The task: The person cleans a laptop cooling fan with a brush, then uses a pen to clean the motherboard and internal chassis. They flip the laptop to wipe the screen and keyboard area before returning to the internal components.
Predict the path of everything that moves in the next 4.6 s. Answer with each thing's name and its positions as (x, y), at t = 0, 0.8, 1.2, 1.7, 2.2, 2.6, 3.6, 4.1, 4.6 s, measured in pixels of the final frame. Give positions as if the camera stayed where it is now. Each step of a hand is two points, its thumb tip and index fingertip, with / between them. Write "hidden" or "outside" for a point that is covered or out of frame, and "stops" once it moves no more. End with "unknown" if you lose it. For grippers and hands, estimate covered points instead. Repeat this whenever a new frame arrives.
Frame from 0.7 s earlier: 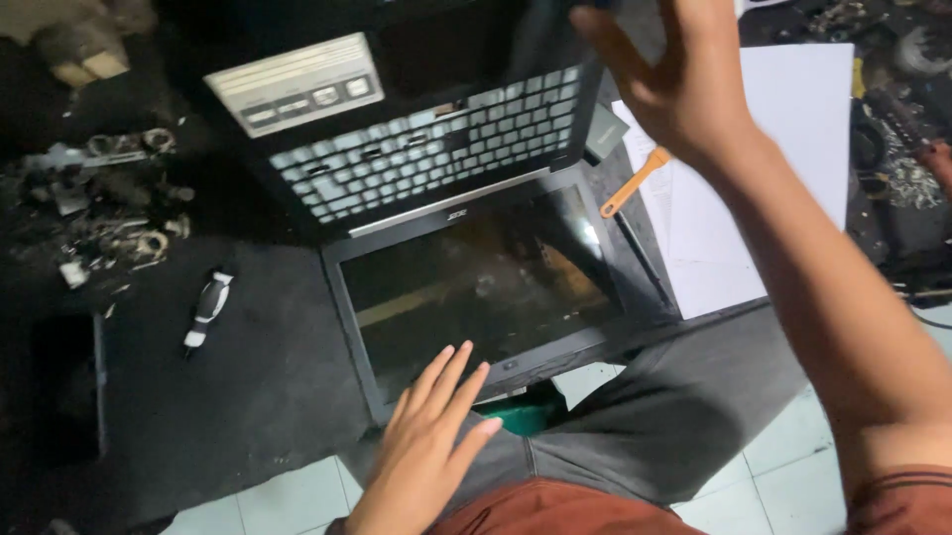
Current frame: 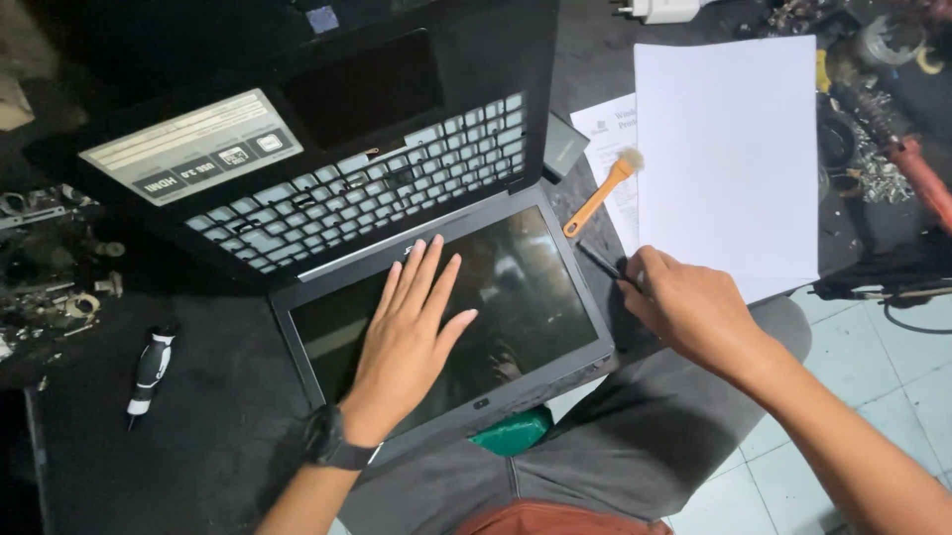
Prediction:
black pen: (611, 269) (565, 217) (540, 228) (548, 224) (614, 231) (580, 266) hidden hidden hidden
left hand: (470, 314)/(460, 259) (474, 309)/(458, 252) (472, 309)/(456, 252) (472, 309)/(456, 252) (445, 315)/(440, 274) (306, 295)/(235, 255) (312, 273)/(230, 235) (316, 275)/(233, 243) (316, 275)/(263, 255)
right hand: (627, 292)/(638, 279) (553, 216)/(558, 211) (529, 227)/(533, 227) (537, 223)/(540, 219) (609, 216)/(603, 207) (594, 274)/(576, 252) (491, 200)/(506, 137) (494, 194)/(513, 127) (497, 194)/(512, 131)

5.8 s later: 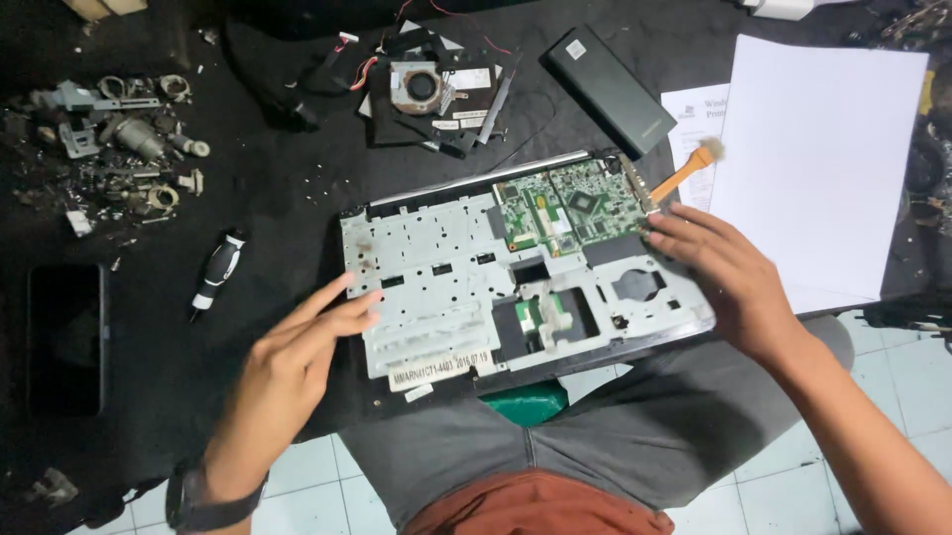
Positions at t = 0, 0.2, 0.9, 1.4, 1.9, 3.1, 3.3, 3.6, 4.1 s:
black Acer laptop: (513, 275) (512, 275) (498, 262) (492, 265) stops
black pen: hidden hidden (668, 232) (685, 91) (662, 108) (658, 138) (652, 140) (647, 145) (681, 124)
left hand: (331, 337)/(369, 325) (328, 352)/(386, 325) (543, 262)/(553, 217) (594, 235)/(587, 169) (595, 233)/(587, 166) (591, 233)/(583, 174) stops
right hand: (682, 275)/(652, 241) (689, 274)/(647, 249) (672, 245)/(694, 238) (657, 103)/(753, 45) (643, 115)/(714, 68) (629, 142)/(661, 136) (630, 140)/(654, 137) (647, 147)/(651, 146) (683, 131)/(675, 121)

